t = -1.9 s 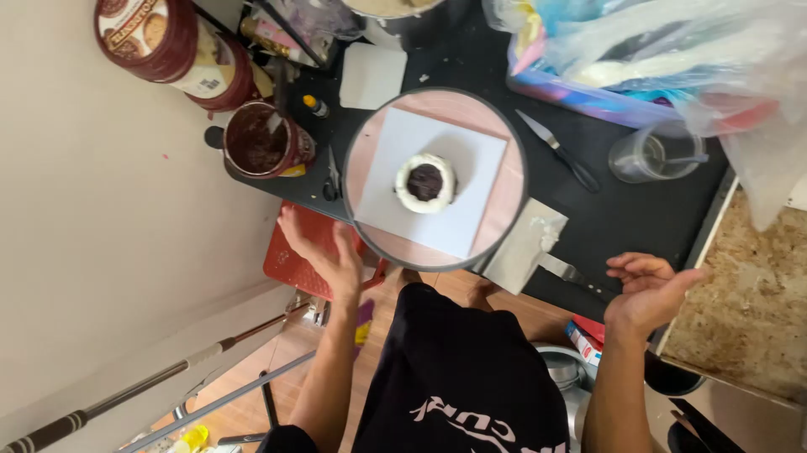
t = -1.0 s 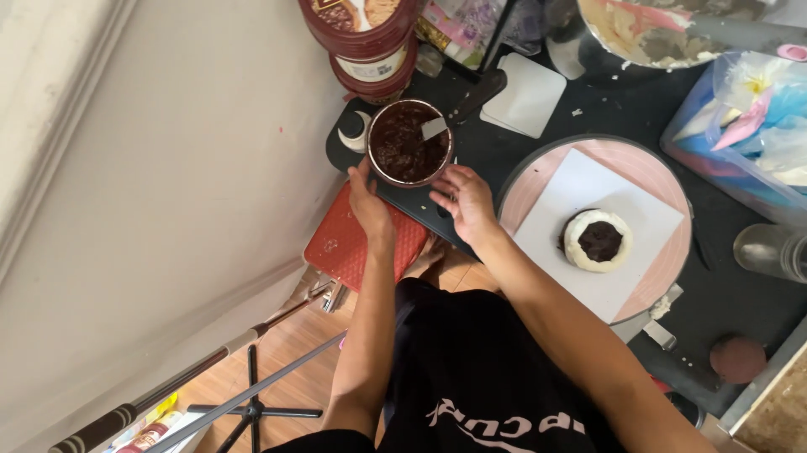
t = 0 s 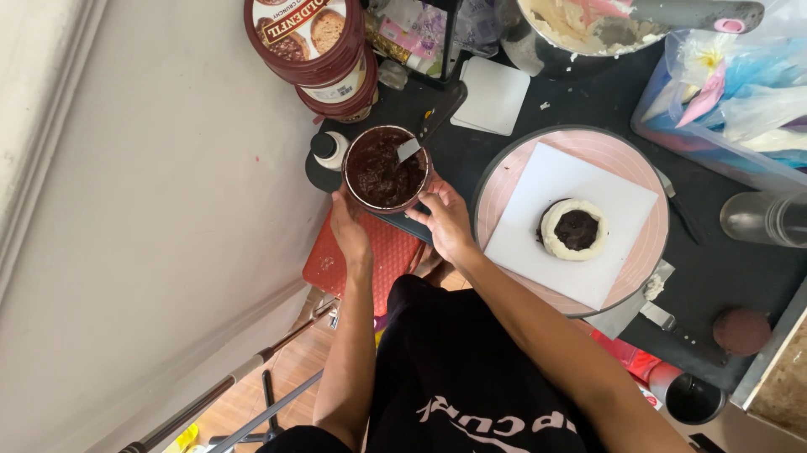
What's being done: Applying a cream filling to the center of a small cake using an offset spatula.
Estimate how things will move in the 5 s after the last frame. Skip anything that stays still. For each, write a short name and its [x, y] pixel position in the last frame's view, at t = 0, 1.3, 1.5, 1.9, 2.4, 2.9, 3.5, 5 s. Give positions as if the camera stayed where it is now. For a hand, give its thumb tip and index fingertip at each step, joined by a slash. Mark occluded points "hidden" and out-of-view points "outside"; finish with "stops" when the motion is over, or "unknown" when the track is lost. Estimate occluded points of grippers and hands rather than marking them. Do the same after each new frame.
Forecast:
maroon tub of chocolate filling: [386, 170] [383, 165] [386, 165] [384, 171] [385, 172] [389, 166] [392, 164] [393, 138]
black-handled offset spatula: [422, 135] [422, 195] [432, 194] [438, 207] [471, 224] [456, 206] [447, 209] [655, 236]
small white jar with black cap: [329, 150] [329, 150] [329, 150] [329, 150] [329, 150] [329, 150] [329, 150] [295, 155]
left hand: [332, 195]/[351, 177] [371, 199]/[382, 199] [368, 196]/[386, 201] [362, 200]/[378, 199] [362, 200]/[378, 201] [362, 192]/[379, 194] [364, 193]/[380, 195] [309, 155]/[274, 137]
right hand: [423, 193]/[423, 192] [469, 213]/[460, 188] [476, 217]/[475, 192] [495, 242]/[478, 212] [529, 264]/[518, 241] [496, 222]/[493, 212] [491, 232]/[488, 219] [677, 308]/[672, 277]

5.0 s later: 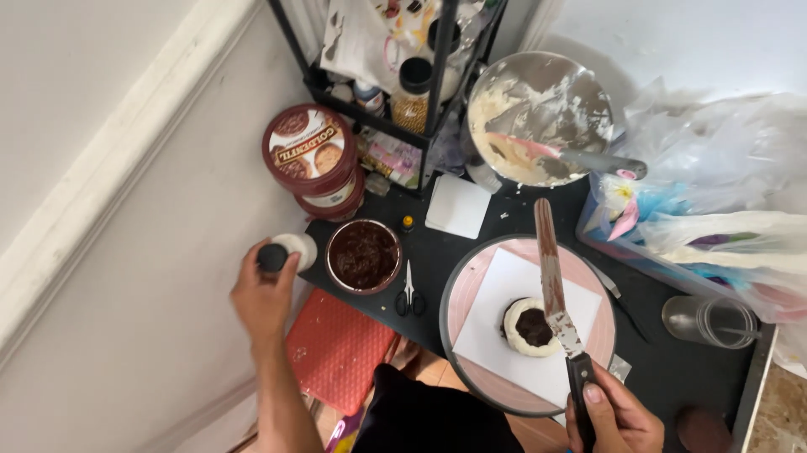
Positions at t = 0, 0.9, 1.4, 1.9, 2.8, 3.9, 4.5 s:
black-handled offset spatula: [562, 325] [616, 340] [616, 344] [580, 296] [562, 309] [645, 356] [668, 361]
Goldenfil chocolate tub lid: [305, 143] [305, 143] [305, 143] [305, 143] [305, 143] [300, 120] [297, 177]
left hand: [297, 255]/[270, 241] outside outside unknown
right hand: [591, 387]/[587, 361] [614, 391]/[615, 377] [608, 389]/[609, 375] [587, 357]/[585, 339] [528, 365]/[547, 352] [596, 398]/[614, 394] [617, 403]/[636, 398]

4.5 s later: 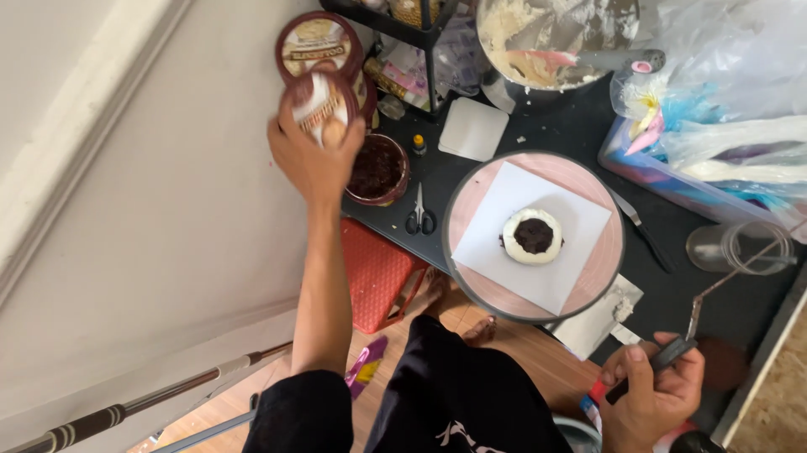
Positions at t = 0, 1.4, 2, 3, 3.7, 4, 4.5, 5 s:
maroon tub of chocolate filling: [377, 170] [377, 170] [377, 170] [377, 170] [371, 194] [361, 200] [325, 186] [332, 185]
black-handled offset spatula: [697, 306] [689, 287] [696, 290] [674, 274] [657, 270] [662, 271] [653, 273] [637, 267]
Goldenfil chocolate tub lid: [319, 112] [354, 162] [363, 165] hidden hidden hidden hidden hidden
Goldenfil milk crunchy tub: [322, 53] [322, 53] [327, 67] [330, 157] [341, 156] [326, 163] [274, 150] [282, 148]
left hand: [358, 121]/[289, 92] [371, 151]/[326, 134] [302, 64]/[308, 85] [311, 165]/[311, 180] [335, 199]/[348, 206] [316, 204]/[336, 200] [273, 191]/[294, 189] [312, 206]/[321, 202]
right hand: [633, 346]/[655, 342] [628, 329]/[648, 323] [635, 331]/[653, 330] [624, 322]/[643, 311] [613, 322]/[630, 310] [618, 325]/[632, 315] [611, 326]/[628, 312] [598, 321]/[615, 307]

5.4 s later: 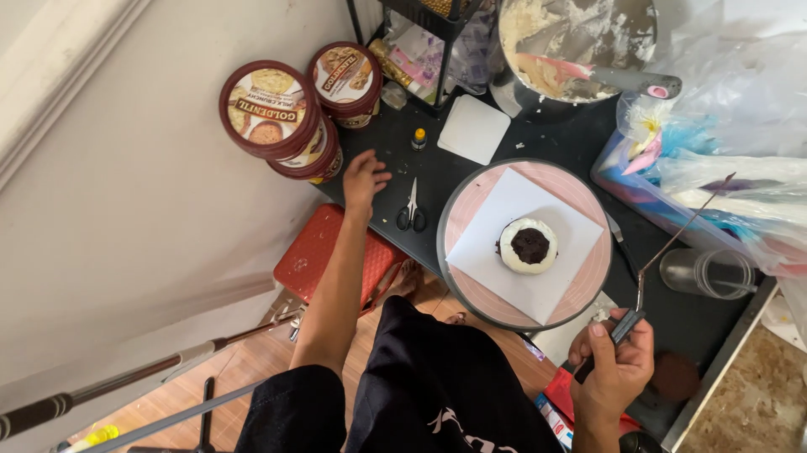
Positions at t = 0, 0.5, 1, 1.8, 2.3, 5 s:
black-handled offset spatula: [642, 279] [677, 295] [664, 279] [652, 272] [654, 277] [697, 307]
Goldenfil tub of beige tiramisu filling: [349, 94] [349, 94] [349, 94] [368, 94] [397, 130] [397, 130]
Goldenfil tiramisu tub lid: [343, 76] [343, 76] [343, 76] [364, 80] [398, 116] [398, 116]
left hand: [370, 157]/[372, 150] [414, 96]/[407, 88] [408, 80]/[401, 69] [375, 107]/[387, 122] [407, 167]/[412, 182] unknown
right hand: [596, 322]/[612, 312] [622, 333]/[642, 325] [612, 317]/[631, 309] [603, 313]/[621, 303] [605, 319]/[622, 310] [653, 327]/[652, 325]

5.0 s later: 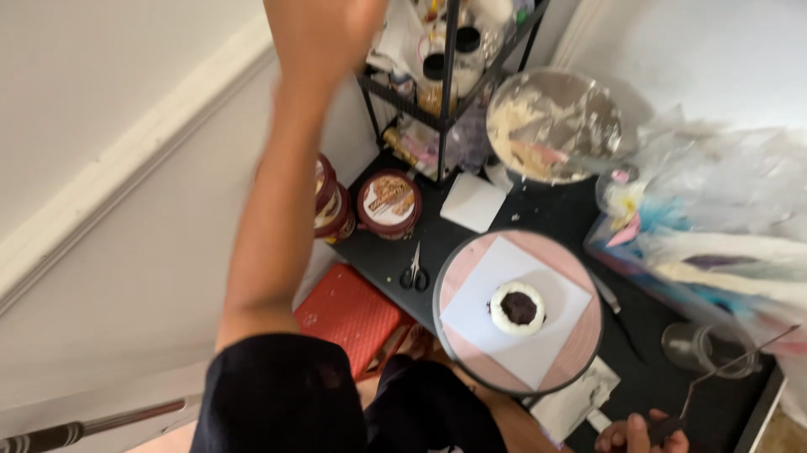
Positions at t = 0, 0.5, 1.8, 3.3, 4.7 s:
black-handled offset spatula: [690, 393] [641, 356] [637, 358] [597, 336] [497, 260]
Goldenfil tub of beige tiramisu filling: [391, 211] [390, 213] [420, 230] [416, 230] [415, 236]
Goldenfil tiramisu tub lid: [388, 200] [389, 205] [419, 222] [294, 192] [294, 192]
right hand: [647, 413]/[647, 411] [594, 391]/[610, 389] [594, 394]/[609, 391] [565, 386]/[580, 377] [522, 281]/[531, 267]

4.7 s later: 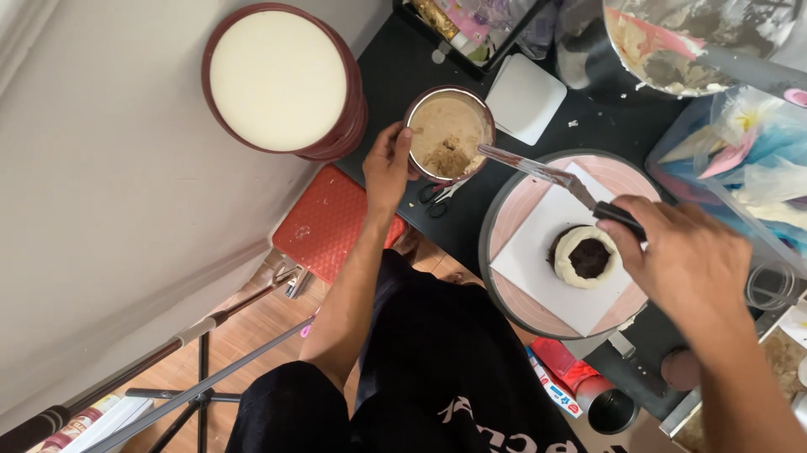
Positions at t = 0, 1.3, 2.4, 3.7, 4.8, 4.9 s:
black-handled offset spatula: [574, 186] [510, 166] [525, 167] [517, 141] [508, 152] [517, 150]
Goldenfil tub of beige tiramisu filling: [449, 135] [466, 136] [460, 137] [444, 118] [445, 127] [448, 127]
left hand: [408, 132]/[407, 126] [463, 120]/[449, 108] [456, 128]/[440, 119] [416, 98]/[410, 97] [411, 103]/[411, 109] [413, 105]/[411, 112]
right hand: [609, 222]/[626, 204] [532, 180]/[536, 164] [558, 180]/[563, 173] [559, 148]/[561, 129] [553, 154]/[554, 139] [562, 152]/[564, 138]

